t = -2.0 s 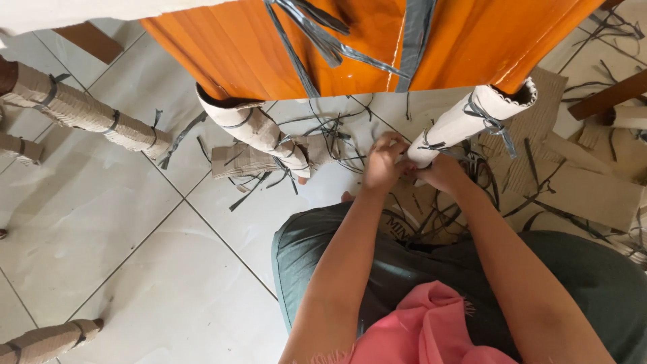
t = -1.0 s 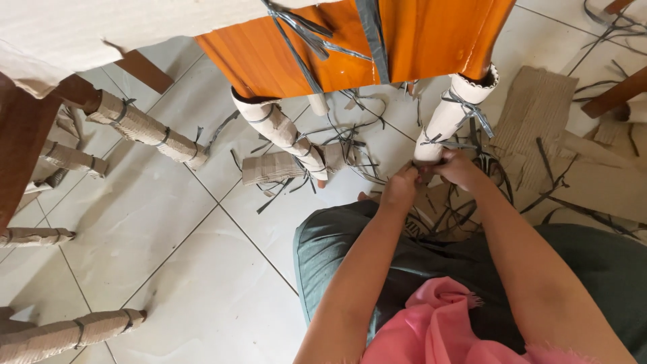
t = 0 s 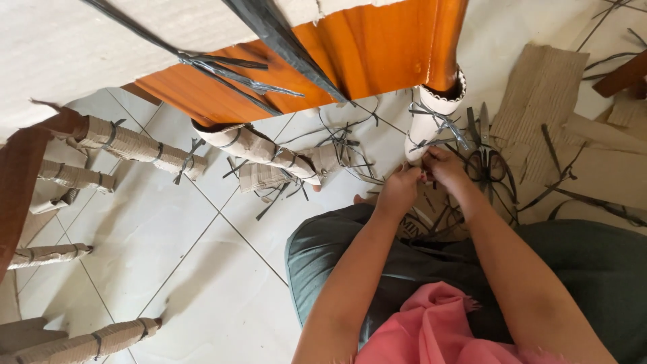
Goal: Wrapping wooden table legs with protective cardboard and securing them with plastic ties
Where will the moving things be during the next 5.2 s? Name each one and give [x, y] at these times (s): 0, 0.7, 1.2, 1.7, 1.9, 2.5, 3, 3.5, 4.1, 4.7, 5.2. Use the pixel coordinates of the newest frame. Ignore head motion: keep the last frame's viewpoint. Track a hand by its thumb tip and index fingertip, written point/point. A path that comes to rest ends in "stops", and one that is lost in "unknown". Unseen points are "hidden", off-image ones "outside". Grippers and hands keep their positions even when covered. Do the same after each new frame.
short black plastic tie: [424, 172] [425, 167] [425, 168] [423, 172] [421, 169] [421, 167] [424, 164] [423, 169] [414, 169] [412, 171] [407, 166]
left hand: [420, 177]/[418, 180] [418, 175]/[420, 176] [422, 176]/[424, 168] [435, 174]/[429, 163] [433, 173]/[430, 163] [417, 181]/[413, 167] [413, 175]/[423, 161] [421, 168]/[423, 164] [411, 163]/[412, 165] [411, 166]/[414, 163] [410, 169]/[407, 173]
right hand: [421, 154]/[417, 151] [428, 151]/[425, 152] [417, 165]/[419, 163] [413, 177]/[415, 160] [412, 179]/[415, 163] [434, 153]/[429, 180] [434, 151]/[437, 175] [430, 162]/[431, 180] [423, 174]/[419, 172] [417, 178]/[419, 175] [403, 175]/[409, 162]

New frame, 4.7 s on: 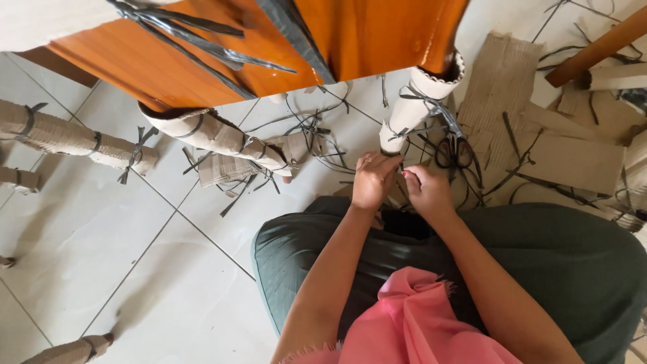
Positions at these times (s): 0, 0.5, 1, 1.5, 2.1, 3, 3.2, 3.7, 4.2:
short black plastic tie: [400, 167] [395, 161] [391, 161] [386, 159] [394, 163] [398, 160] [403, 158] [400, 156] [396, 159]
left hand: [401, 162]/[403, 158] [398, 165]/[395, 168] [391, 159]/[388, 164] [380, 154]/[377, 151] [396, 162]/[395, 163] [372, 160]/[381, 162] [394, 157]/[390, 161] [387, 159]/[399, 167] [397, 157]/[396, 155]
right hand: [404, 173]/[405, 171] [392, 170]/[399, 157] [399, 164]/[391, 166] [402, 162]/[391, 164] [400, 169]/[398, 163] [414, 147]/[413, 141] [413, 148]/[413, 142] [411, 147]/[409, 142] [401, 173]/[401, 168]

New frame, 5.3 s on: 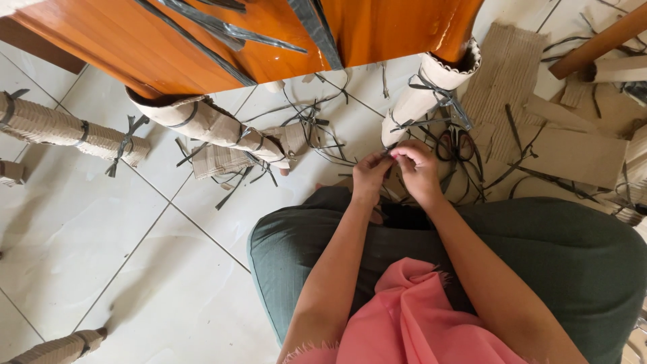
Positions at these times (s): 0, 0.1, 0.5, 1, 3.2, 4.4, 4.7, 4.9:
black-handled scissors: [454, 136] [454, 136] [454, 136] [454, 136] [454, 136] [444, 134] [506, 143] [541, 155]
rectangular corrugated cardboard sheet: hidden hidden hidden hidden hidden [453, 116] [464, 153] [471, 164]
bunch of black plastic ties: hidden hidden hidden hidden hidden [414, 116] [477, 117] [514, 88]
right hand: [394, 155]/[391, 153] [395, 155]/[391, 150] [395, 154]/[396, 147] [390, 154]/[395, 154] [440, 144]/[466, 131] [440, 157]/[437, 152] [471, 152]/[482, 149] [497, 147]/[510, 146]

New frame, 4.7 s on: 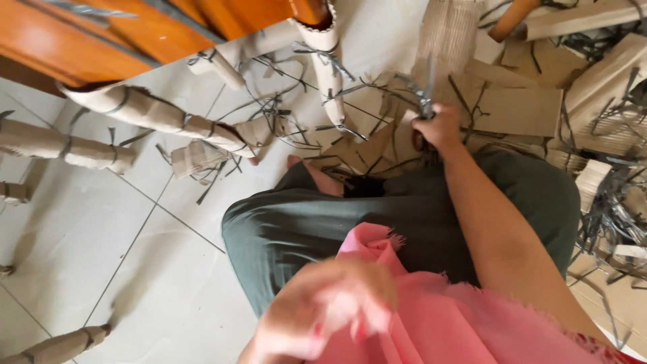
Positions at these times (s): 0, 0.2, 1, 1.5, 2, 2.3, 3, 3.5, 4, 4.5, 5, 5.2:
black-handled scissors: [427, 106] [439, 104] [523, 44] [588, 36] [635, 30] [610, 35] [599, 48] [548, 96] [558, 117] [532, 65] [516, 111] [526, 104]
rectangular corrugated cardboard sheet: [409, 126] [409, 127] [486, 41] [485, 56] [488, 67] [474, 73] [504, 77] [553, 81] [580, 78] [520, 36] [533, 77] [548, 68]
bunch of black plastic ties: [414, 91] [429, 57] [483, 83] [489, 66] [515, 72] [494, 75] [482, 83] [469, 118] [497, 125] [452, 95] [458, 124] [470, 112]
left hand: [334, 319]/[368, 304] [374, 246]/[395, 228] [416, 231]/[417, 202] [401, 174]/[385, 138] [401, 154]/[397, 156] [427, 171]/[426, 174] [413, 69]/[433, 86] [455, 80]/[478, 81] [502, 90]/[526, 92] [462, 34]/[486, 40] [472, 45]/[504, 44] [494, 37]/[528, 40]
right hand: [415, 124]/[424, 120] [426, 113]/[438, 110] [496, 52]/[504, 54] [525, 57]/[546, 48] [554, 51]/[583, 48] [535, 59]/[559, 50] [528, 63]/[534, 72] [520, 91]/[517, 117] [543, 103]/[551, 123] [511, 49]/[509, 88] [509, 98]/[507, 118] [509, 92]/[517, 111]

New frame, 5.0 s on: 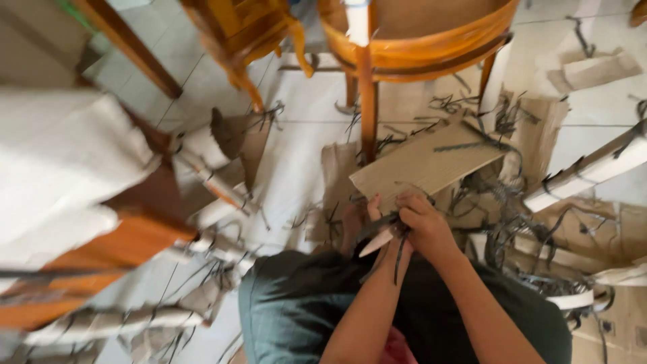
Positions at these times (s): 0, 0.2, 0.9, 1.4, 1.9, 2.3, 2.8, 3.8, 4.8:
black-handled scissors: [386, 235] [389, 226] [410, 209] [407, 208] [409, 217] [429, 197] [403, 200] hidden hidden
rectangular corrugated cardboard sheet: [427, 164] [433, 155] [452, 144] [436, 160] [424, 163] [428, 156] [428, 156] [418, 165] [476, 170]
bunch of black plastic ties: [378, 226] [382, 216] [399, 201] [387, 204] [393, 212] [389, 154] [343, 170] [347, 213] [360, 197]
left hand: [367, 168]/[388, 162] [378, 162]/[400, 158] [387, 168]/[413, 170] [386, 168]/[408, 171] [396, 177]/[408, 178] [404, 169]/[399, 161] [361, 178]/[351, 185] [340, 205]/[352, 207] [356, 211]/[355, 192]
right hand: [395, 208]/[402, 220] [396, 203]/[407, 212] [418, 188]/[421, 195] [413, 199]/[418, 208] [427, 210]/[425, 213] [417, 205]/[430, 213] [409, 199]/[411, 193] [418, 182]/[455, 178] [423, 217]/[439, 209]

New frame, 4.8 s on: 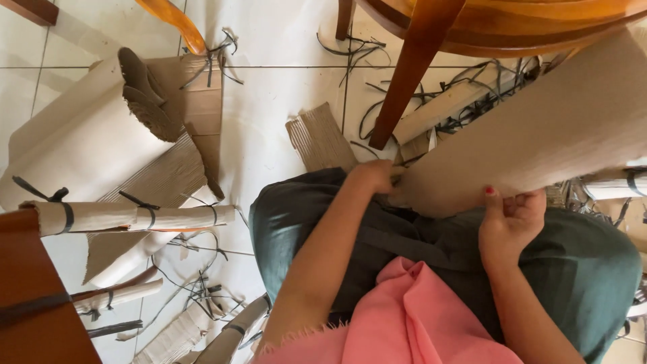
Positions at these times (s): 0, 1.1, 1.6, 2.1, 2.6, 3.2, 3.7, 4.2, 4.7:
rectangular corrugated cardboard sheet: [526, 136] [444, 88] [422, 93] [437, 101] [426, 116] [425, 101] [417, 100] [431, 109] [428, 109]
left hand: [391, 198]/[387, 177] [408, 121]/[370, 94] [419, 115]/[354, 66] [422, 120]/[378, 71] [415, 123]/[393, 85] [431, 117]/[401, 94] [421, 141]/[401, 93] [411, 143]/[407, 99] [410, 145]/[402, 97]
right hand: [492, 193]/[515, 181] [429, 126]/[440, 126] [416, 144]/[413, 136] [415, 137]/[415, 142] [407, 124]/[406, 135] [402, 125]/[453, 96] [391, 121]/[424, 88] [428, 187]/[419, 167] [432, 184]/[431, 183]

